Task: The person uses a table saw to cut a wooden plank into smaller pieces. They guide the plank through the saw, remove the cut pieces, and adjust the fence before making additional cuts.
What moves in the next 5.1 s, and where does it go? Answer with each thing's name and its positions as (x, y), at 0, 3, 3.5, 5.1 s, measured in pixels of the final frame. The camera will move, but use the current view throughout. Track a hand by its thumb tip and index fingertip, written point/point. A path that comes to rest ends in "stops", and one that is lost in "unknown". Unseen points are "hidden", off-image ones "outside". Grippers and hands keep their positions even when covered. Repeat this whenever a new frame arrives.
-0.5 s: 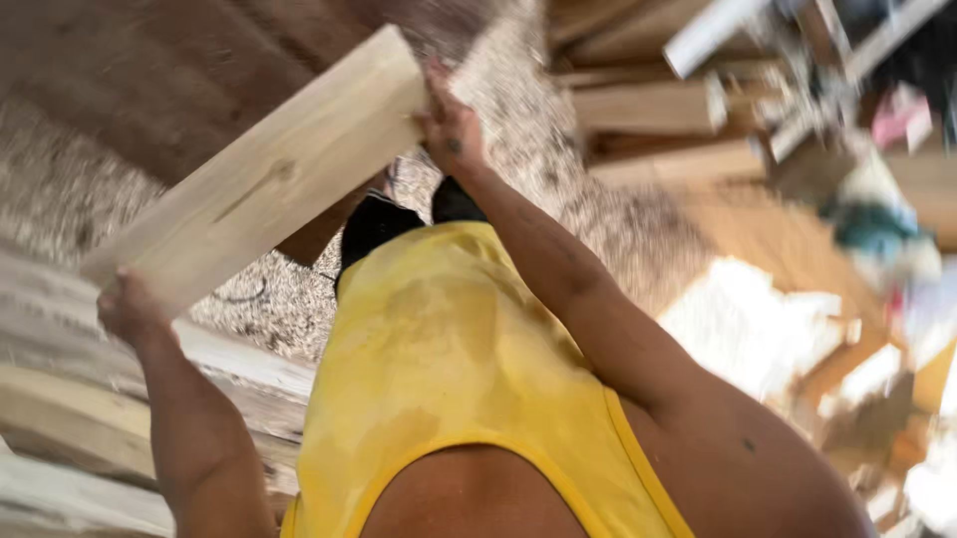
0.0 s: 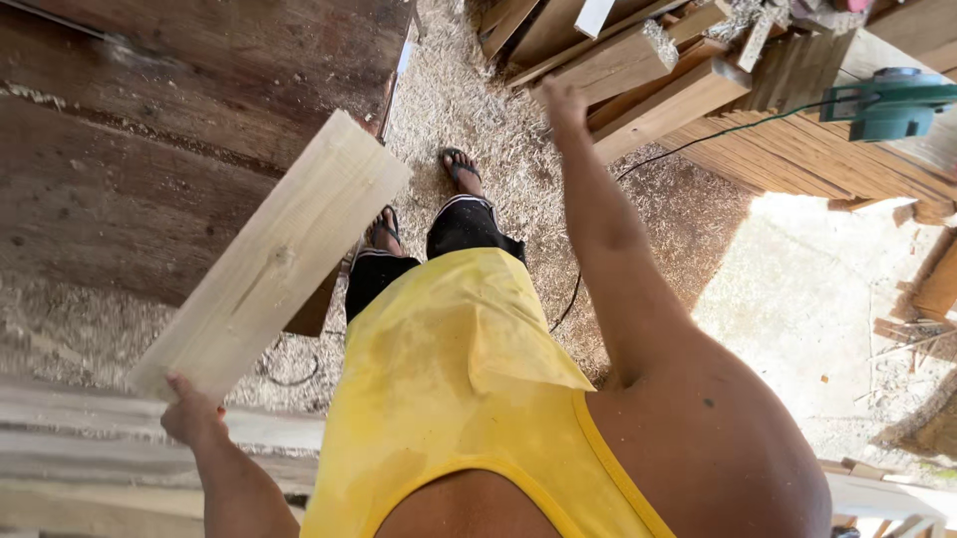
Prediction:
long white straightedge strip: (594, 15) (273, 180) (250, 197) hidden
left hand: (171, 370)/(190, 402) (215, 241)/(206, 232) (223, 231)/(211, 229) (229, 281)/(217, 271)
right hand: (557, 92)/(549, 73) outside/(369, 34) outside/(369, 36) (450, 182)/(453, 189)

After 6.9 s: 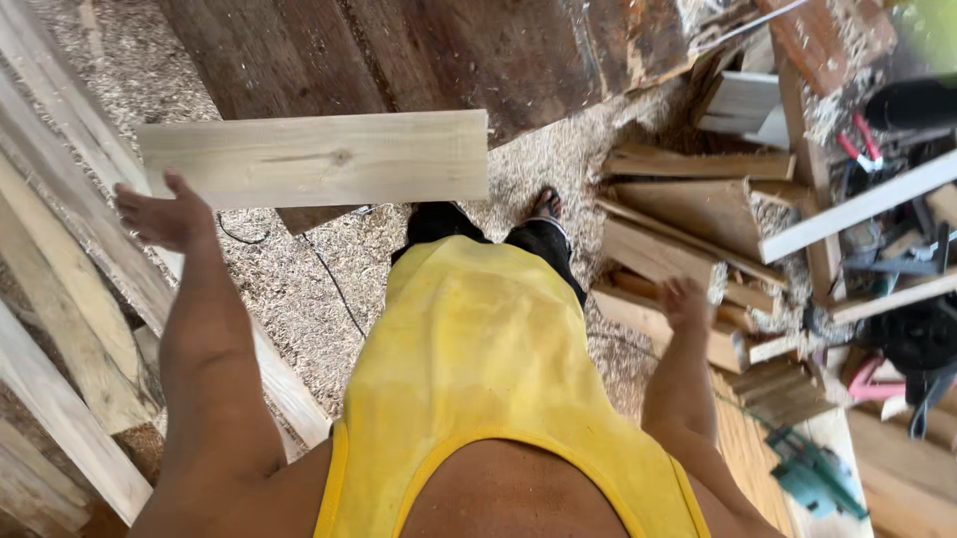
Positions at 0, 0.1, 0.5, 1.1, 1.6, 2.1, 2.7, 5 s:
wide pale wooden plank: (314, 158) (317, 160) (352, 166) (356, 184) (332, 146) (320, 151) (308, 149) (295, 165)
left hand: (173, 168)/(122, 183) (165, 153)/(127, 169) (183, 144)/(167, 174) (197, 192)/(216, 216) (175, 99)/(158, 102) (392, 131)/(348, 111) (396, 128)/(363, 124) (303, 72)/(276, 98)
right hand: (691, 274)/(682, 271) (615, 296)/(622, 279) (502, 193)/(517, 175) (503, 169)/(516, 166) (476, 173)/(498, 192) (623, 69)/(621, 81) outside outside

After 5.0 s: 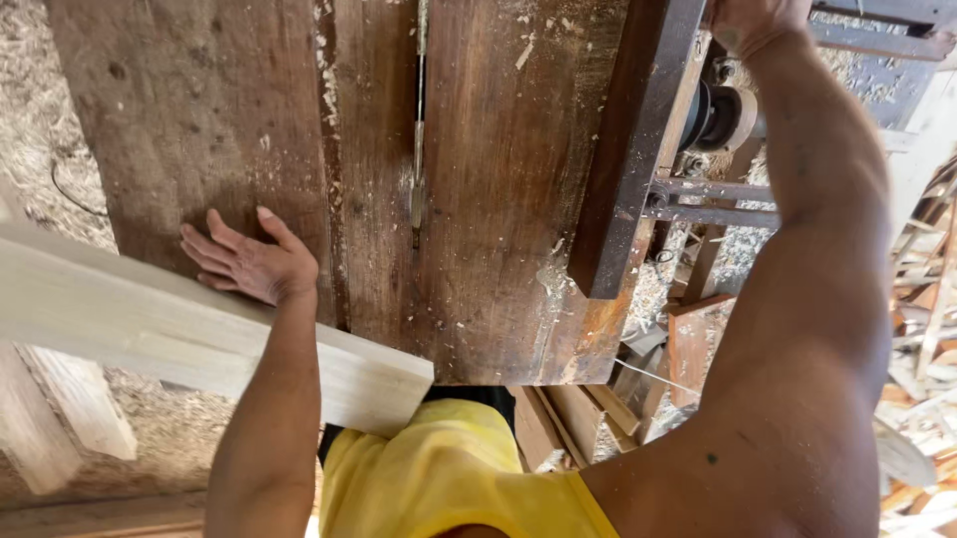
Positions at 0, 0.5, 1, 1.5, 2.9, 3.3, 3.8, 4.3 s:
dark wooden saw fence with slotted arms: (636, 134) (636, 134) (547, 138) (498, 135) (491, 229) stops
left hand: (258, 205)/(210, 208) (266, 200)/(219, 202) (268, 196)/(220, 195) (270, 194)/(221, 194) (237, 166)/(183, 164) (220, 203)/(179, 174) (349, 368)/(333, 348) (305, 406)/(279, 395)
right hand: (709, 4)/outside (687, 78)/(718, 15) (532, 150)/(594, 66) (492, 156)/(547, 69) (459, 364)/(490, 333) (532, 462)/(535, 457) (612, 455)/(606, 445) (625, 439)/(615, 443)

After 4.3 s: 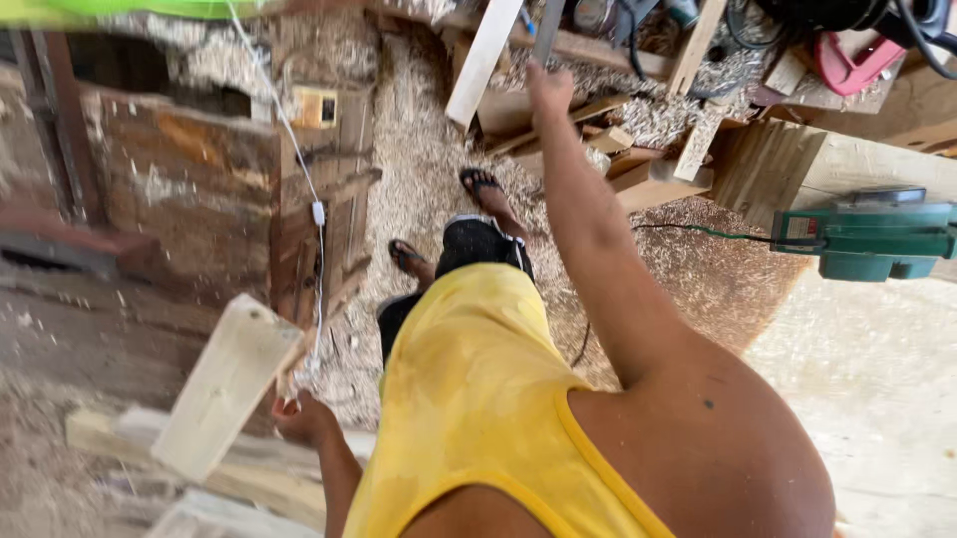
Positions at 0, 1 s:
metal try square with dark handle: (547, 33) (258, 367)
left hand: (300, 389)/(281, 399) (299, 342)/(287, 323)
right hand: (530, 51)/(551, 63) (320, 312)/(335, 312)

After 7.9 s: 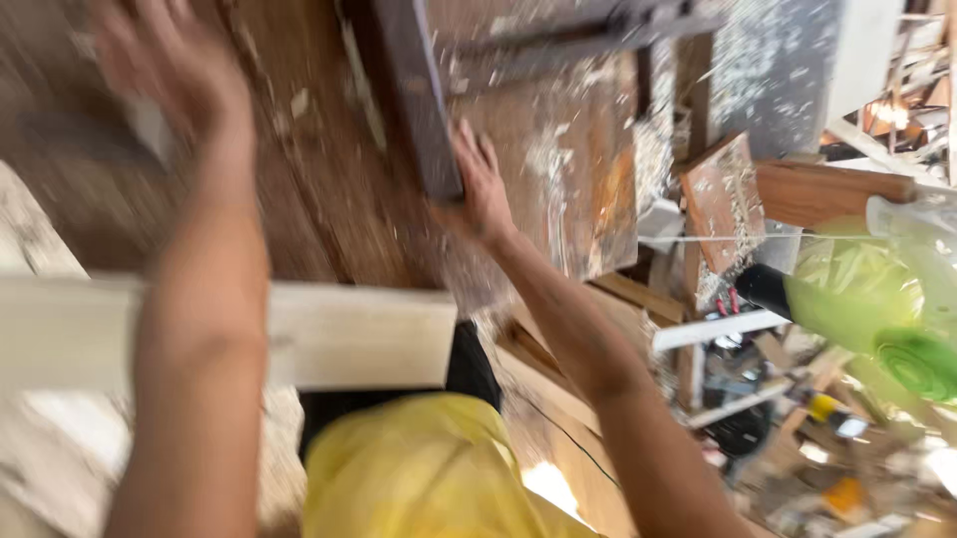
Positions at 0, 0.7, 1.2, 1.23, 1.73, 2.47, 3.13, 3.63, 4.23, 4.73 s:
dark wooden saw fence with slotted arms: (411, 82) outside stops
metal try square with dark handle: (142, 131) (167, 75) (177, 90) (177, 92) (178, 90) (182, 94) (152, 61) (516, 114) (454, 78) (483, 94)
left hand: (162, 5)/outside (198, 18)/outside (199, 25)/outside (199, 26)/outside (201, 36)/(162, 9) (205, 43)/(165, 18) (161, 23)/(113, 3) (488, 135)/(489, 107) (459, 140)/(442, 102) (489, 230)/(461, 189)
right hand: (435, 197)/(450, 135) outside/(629, 44) (608, 12)/(630, 38) (610, 9)/(629, 40) outside outside unknown

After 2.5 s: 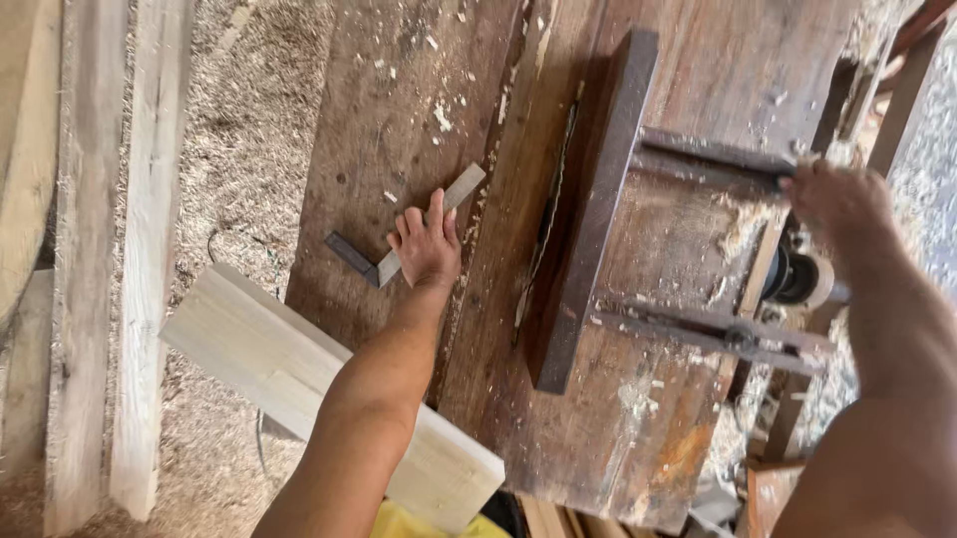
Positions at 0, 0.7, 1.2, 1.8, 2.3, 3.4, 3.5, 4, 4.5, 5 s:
metal try square with dark handle: (419, 235) (416, 210) (635, 365) (598, 311) (615, 335) stops
red-handled pliers: outside outside hidden hidden hidden (654, 505) (694, 451) (744, 372) (731, 368) (757, 364)
left hand: (450, 213)/(436, 190) (434, 194)/(416, 173) (607, 368)/(616, 349) (578, 348)/(578, 315) (574, 437)/(566, 393) (629, 296)/(614, 283) (625, 298)/(610, 285) (607, 298)/(587, 291) (608, 301)/(587, 299) (605, 309)/(589, 307)

